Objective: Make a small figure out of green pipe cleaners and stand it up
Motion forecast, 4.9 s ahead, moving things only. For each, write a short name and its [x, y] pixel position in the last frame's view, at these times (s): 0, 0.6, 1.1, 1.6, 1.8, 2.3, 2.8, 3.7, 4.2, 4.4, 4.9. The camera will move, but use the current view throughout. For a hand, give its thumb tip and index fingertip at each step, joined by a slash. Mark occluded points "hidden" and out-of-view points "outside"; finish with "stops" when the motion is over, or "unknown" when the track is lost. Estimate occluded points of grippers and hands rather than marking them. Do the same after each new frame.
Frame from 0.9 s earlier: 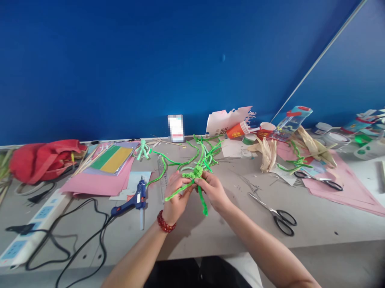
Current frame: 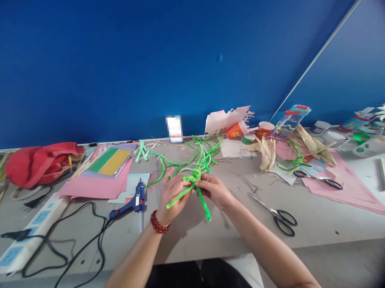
green pipe cleaner figure: [195, 181] [195, 181] [197, 180] [198, 180] [198, 179] [199, 174] [198, 176] [198, 177] [197, 179] [199, 179] [194, 180]
left hand: [190, 187]/[192, 188] [190, 188]/[192, 189] [190, 189]/[197, 188] [185, 185]/[184, 188] [186, 187]/[186, 190] [189, 187]/[193, 183] [189, 181]/[193, 189] [193, 185]/[195, 185] stops

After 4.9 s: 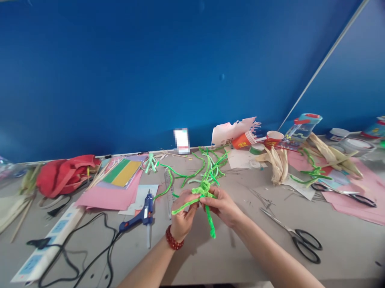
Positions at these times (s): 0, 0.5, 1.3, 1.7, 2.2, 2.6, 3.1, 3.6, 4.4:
left hand: [198, 202]/[202, 198] [199, 198]/[202, 201] [194, 209]/[196, 208] [197, 203]/[196, 198] [198, 204]/[203, 202] [199, 205]/[201, 200] [203, 201]/[202, 201] [202, 201]/[201, 201] [196, 192]/[195, 193]
right hand: [202, 200]/[202, 197] [204, 202]/[205, 198] [204, 197]/[207, 198] [204, 194]/[205, 194] [204, 196]/[207, 199] [205, 192]/[206, 195] [204, 196]/[209, 201] [204, 198]/[209, 202] [215, 199]/[206, 186]

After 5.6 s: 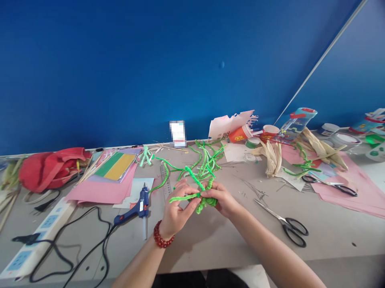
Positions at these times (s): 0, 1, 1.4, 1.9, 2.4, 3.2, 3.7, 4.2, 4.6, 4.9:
green pipe cleaner figure: [203, 196] [201, 194] [205, 187] [205, 189] [204, 187] [202, 188] [195, 190] [197, 191] [198, 192] [200, 196]
left hand: [197, 197]/[199, 195] [192, 190]/[191, 191] [195, 194]/[195, 192] [195, 197]/[197, 196] [195, 194]/[194, 196] [194, 195]/[193, 192] [190, 189]/[189, 190] [193, 194]/[194, 190] [192, 193]/[193, 197] [195, 196]/[194, 201]
right hand: [201, 194]/[202, 193] [199, 198]/[195, 188] [198, 189]/[203, 191] [198, 191]/[200, 196] [197, 189]/[199, 194] [196, 188]/[196, 196] [198, 190]/[195, 189] [198, 191]/[196, 192] [199, 193]/[198, 193] [199, 198]/[198, 198]

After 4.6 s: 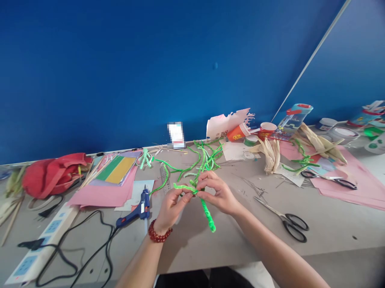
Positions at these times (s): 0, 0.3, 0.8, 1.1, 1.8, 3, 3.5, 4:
green pipe cleaner figure: [197, 192] [199, 196] [199, 213] [200, 215] [199, 201] [208, 214] [208, 202] [210, 205]
left hand: [191, 193]/[193, 197] [194, 196]/[193, 201] [193, 205]/[190, 209] [192, 200]/[191, 206] [190, 205]/[193, 209] [192, 209]/[190, 214] [190, 207]/[196, 205] [189, 206]/[198, 205]
right hand: [197, 193]/[197, 193] [197, 198]/[197, 198] [196, 217]/[198, 217] [196, 206]/[198, 209] [197, 201]/[199, 201] [201, 214]/[203, 217] [201, 198]/[202, 199] [204, 202]/[204, 202]

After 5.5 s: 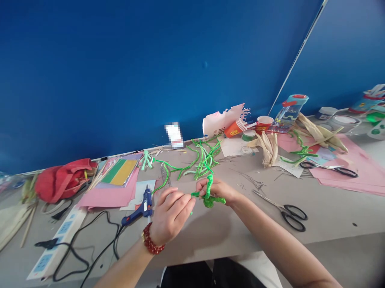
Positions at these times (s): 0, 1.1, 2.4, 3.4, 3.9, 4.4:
green pipe cleaner figure: [208, 198] [180, 174] [177, 185] [176, 182] [177, 190] [178, 184]
left hand: [187, 202]/[197, 200] [184, 179]/[188, 183] [186, 186]/[188, 188] [187, 184]/[183, 183] [191, 192]/[186, 188] [188, 186]/[187, 183]
right hand: [200, 192]/[202, 194] [195, 190]/[192, 186] [195, 191]/[193, 191] [194, 189]/[189, 187] [194, 189]/[195, 191] [193, 194]/[190, 191]

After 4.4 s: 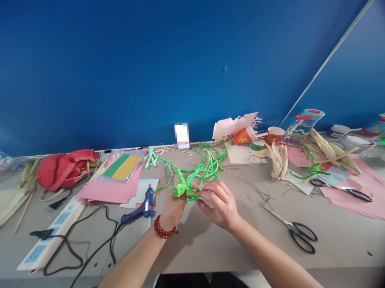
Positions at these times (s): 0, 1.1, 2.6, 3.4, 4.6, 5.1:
green pipe cleaner figure: [185, 188] [187, 197] [185, 187] [179, 192] [182, 195] [186, 205]
left hand: [196, 191]/[195, 188] [200, 200]/[199, 195] [198, 194]/[197, 194] [194, 192]/[191, 193] [197, 194]/[194, 191] [200, 203]/[200, 200]
right hand: [200, 200]/[198, 197] [204, 192]/[208, 193] [204, 193]/[200, 195] [200, 195]/[201, 194] [204, 196]/[201, 196] [201, 192]/[207, 193]

